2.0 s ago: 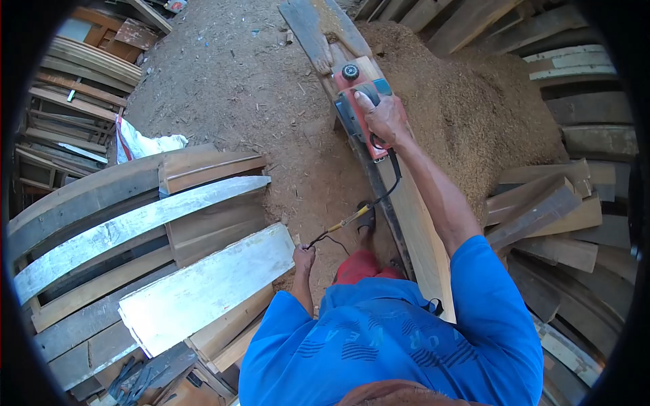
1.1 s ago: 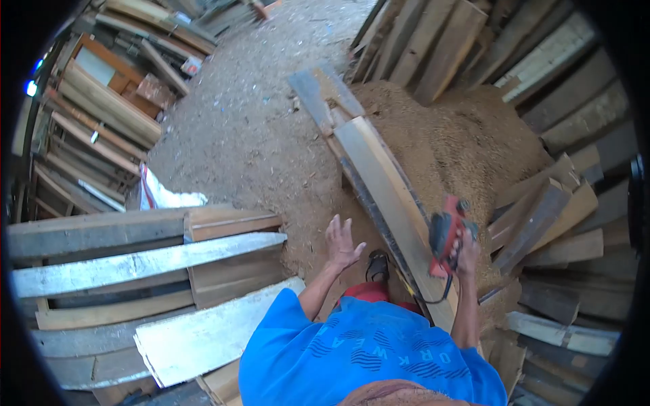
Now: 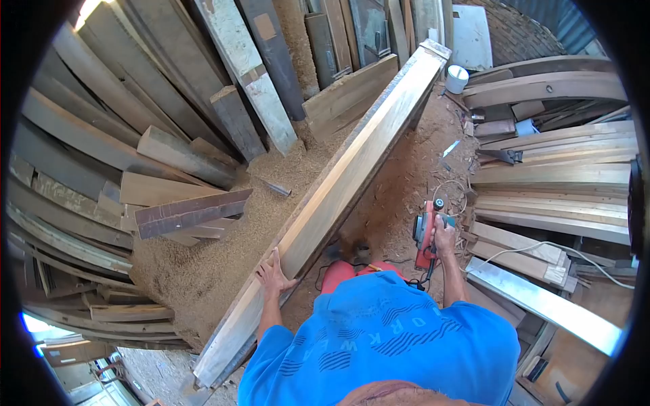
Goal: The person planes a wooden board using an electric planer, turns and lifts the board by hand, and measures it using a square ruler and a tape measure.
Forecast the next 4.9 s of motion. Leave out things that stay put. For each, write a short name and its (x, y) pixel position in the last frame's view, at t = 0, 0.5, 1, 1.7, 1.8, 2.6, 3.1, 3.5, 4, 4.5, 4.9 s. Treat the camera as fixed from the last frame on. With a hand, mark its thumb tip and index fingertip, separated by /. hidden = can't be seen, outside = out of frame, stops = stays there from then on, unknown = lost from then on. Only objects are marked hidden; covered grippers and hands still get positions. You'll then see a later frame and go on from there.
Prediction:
red electric planer: (430, 233) (413, 232) (427, 241) (471, 200) (473, 197) (487, 144) (483, 128) (468, 127) (448, 118) stops
long pale wooden board: (330, 198) (330, 198) (330, 198) (330, 198) (330, 198) (330, 198) (330, 198) (330, 198) (330, 198) (330, 198) (399, 93)
left hand: (296, 283)/(274, 248) (313, 254)/(287, 227) (312, 254)/(295, 225) (390, 178)/(373, 157) (397, 171)/(379, 150) (417, 106)/(408, 87) (416, 98)/(404, 76) (428, 79)/(425, 60) stops
right hand: (439, 216)/(435, 227) (429, 214)/(424, 225) (443, 222)/(437, 232) (473, 189)/(471, 197) (473, 185)/(472, 190) (488, 133)/(491, 138) (480, 119)/(484, 126) (463, 124)/(469, 127) (449, 122)/(451, 122) (458, 85)/(457, 86) (422, 60)/(423, 59)

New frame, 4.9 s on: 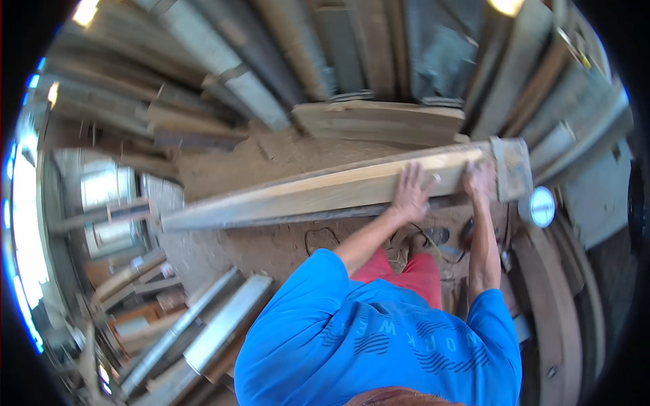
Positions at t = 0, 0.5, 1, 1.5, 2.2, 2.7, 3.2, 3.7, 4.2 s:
long pale wooden board: (340, 189) (291, 215) (288, 214) (278, 227) (300, 230) (303, 207) (313, 196) (311, 195) (293, 197)
left hand: (428, 205)/(438, 177) (299, 228)/(309, 227) (293, 224)/(302, 227) (285, 244)/(296, 240) (290, 244)/(305, 237) (266, 228)/(281, 221) (311, 246)/(318, 253) (326, 254)/(329, 256) (336, 260)/(339, 263)
right hand: (466, 166)/(478, 163) (449, 198)/(466, 197) (402, 239)/(397, 209) (392, 263)/(401, 241) (480, 232)/(481, 238) (467, 195)/(472, 197) (447, 177)/(463, 164) (407, 205)/(391, 166) (410, 204)/(390, 163)

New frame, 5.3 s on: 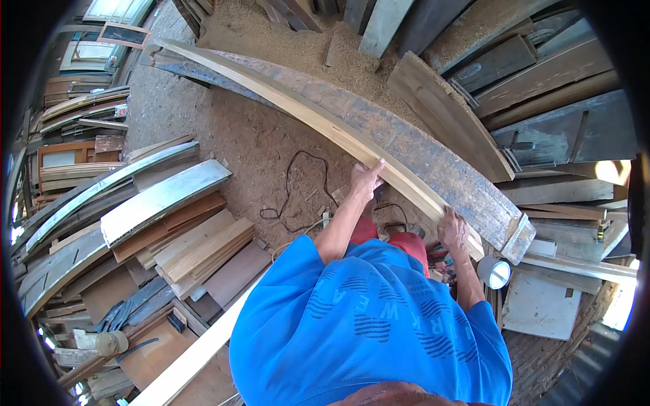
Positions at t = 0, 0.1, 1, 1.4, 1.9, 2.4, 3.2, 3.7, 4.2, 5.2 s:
long pale wooden board: (335, 130) (338, 129) (323, 112) (325, 114) (367, 143) (387, 156) (326, 112) (324, 115) (331, 145) (396, 179)
left hand: (382, 164)/(377, 163) (395, 173)/(393, 174) (341, 153)/(346, 152) (340, 118)/(335, 122) (339, 120)/(337, 119) (405, 180)/(418, 166) (408, 176)/(416, 170) (409, 187)/(400, 153) (434, 221)/(429, 218) (456, 216)/(469, 193)
right hand: (440, 226)/(448, 208) (446, 223)/(452, 207) (444, 216)/(454, 205) (444, 215)/(454, 206) (451, 219)/(457, 210) (451, 225)/(468, 219) (473, 230)/(476, 229) (465, 235)/(468, 220) (445, 256)/(446, 244) (519, 272)/(529, 254)

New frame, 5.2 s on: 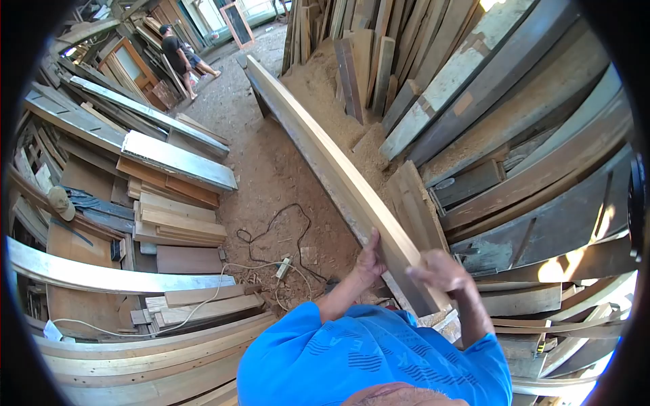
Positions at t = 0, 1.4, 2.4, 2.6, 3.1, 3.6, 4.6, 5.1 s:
long pale wooden board: (340, 178) (369, 217) (359, 235) (354, 236) (349, 220) (372, 164) (325, 160) (312, 148)
left hand: (372, 230)/(391, 229) (284, 174)/(343, 148) (272, 202)/(345, 148) (261, 202)/(349, 142) (271, 176)/(347, 135) (332, 153)/(308, 123) (287, 134)/(308, 120) (274, 120)/(288, 108)
right hand: (408, 273)/(425, 274) (433, 326)/(460, 254) (435, 370)/(419, 289) (441, 373)/(422, 289) (451, 370)/(428, 276) (397, 278)/(451, 204) (332, 263)/(366, 175) (299, 259)/(322, 165)

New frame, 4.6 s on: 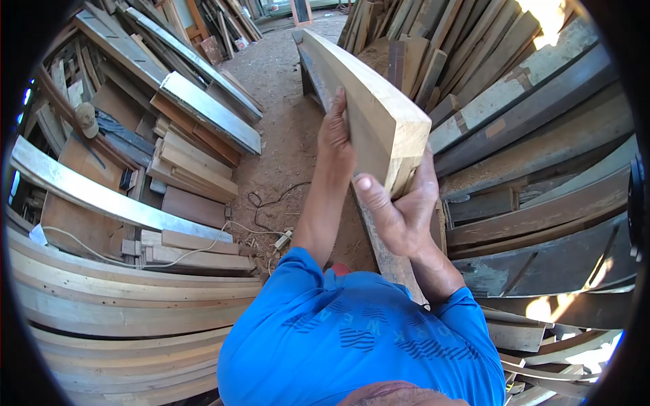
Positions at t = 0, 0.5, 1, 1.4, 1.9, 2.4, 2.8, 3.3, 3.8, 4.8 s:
long pale wooden board: (371, 112) (364, 97) (365, 104) (360, 105) (376, 98) (378, 104) (380, 112) (342, 106) (349, 103) (370, 121)
left hand: (341, 89)/(359, 86) (332, 75)/(346, 71) (332, 83)/(350, 79) (322, 86)/(354, 81) (335, 77)/(359, 73) (345, 84)/(361, 80) (354, 91)/(338, 89) (305, 86)/(305, 69) (312, 77)/(313, 65) (330, 106)/(363, 108)
right hand: (363, 180)/(406, 121) (348, 144)/(378, 95) (350, 162)/(379, 106) (341, 178)/(377, 107) (367, 157)/(394, 100) (376, 165)/(399, 114) (416, 155)/(419, 122) (402, 156)/(377, 124) (415, 142)/(385, 116) (413, 167)/(403, 124)

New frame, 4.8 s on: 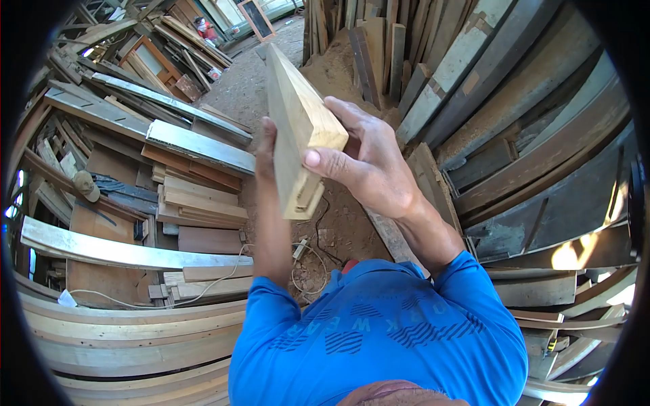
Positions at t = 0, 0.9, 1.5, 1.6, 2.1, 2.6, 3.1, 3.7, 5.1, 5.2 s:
long pale wooden board: (297, 122) (293, 102) (303, 85) (301, 84) (283, 93) (305, 116) (347, 161) (342, 153) (355, 168) (357, 170)
left hand: (269, 119)/(304, 109) (280, 107)/(307, 90) (283, 93)/(311, 74) (284, 93)/(310, 75) (274, 112)/(310, 92) (290, 128)/(326, 114) (365, 186)/(381, 197) (391, 219)/(381, 224) (365, 178)/(363, 179) (365, 179)/(363, 179)
right hand: (308, 156)/(311, 115) (309, 124)/(319, 82) (297, 130)/(312, 73) (296, 128)/(310, 73) (282, 145)/(302, 74) (306, 168)/(325, 101) (394, 247)/(402, 224) (397, 253)/(406, 243) (393, 243)/(405, 241) (393, 242)/(405, 241)

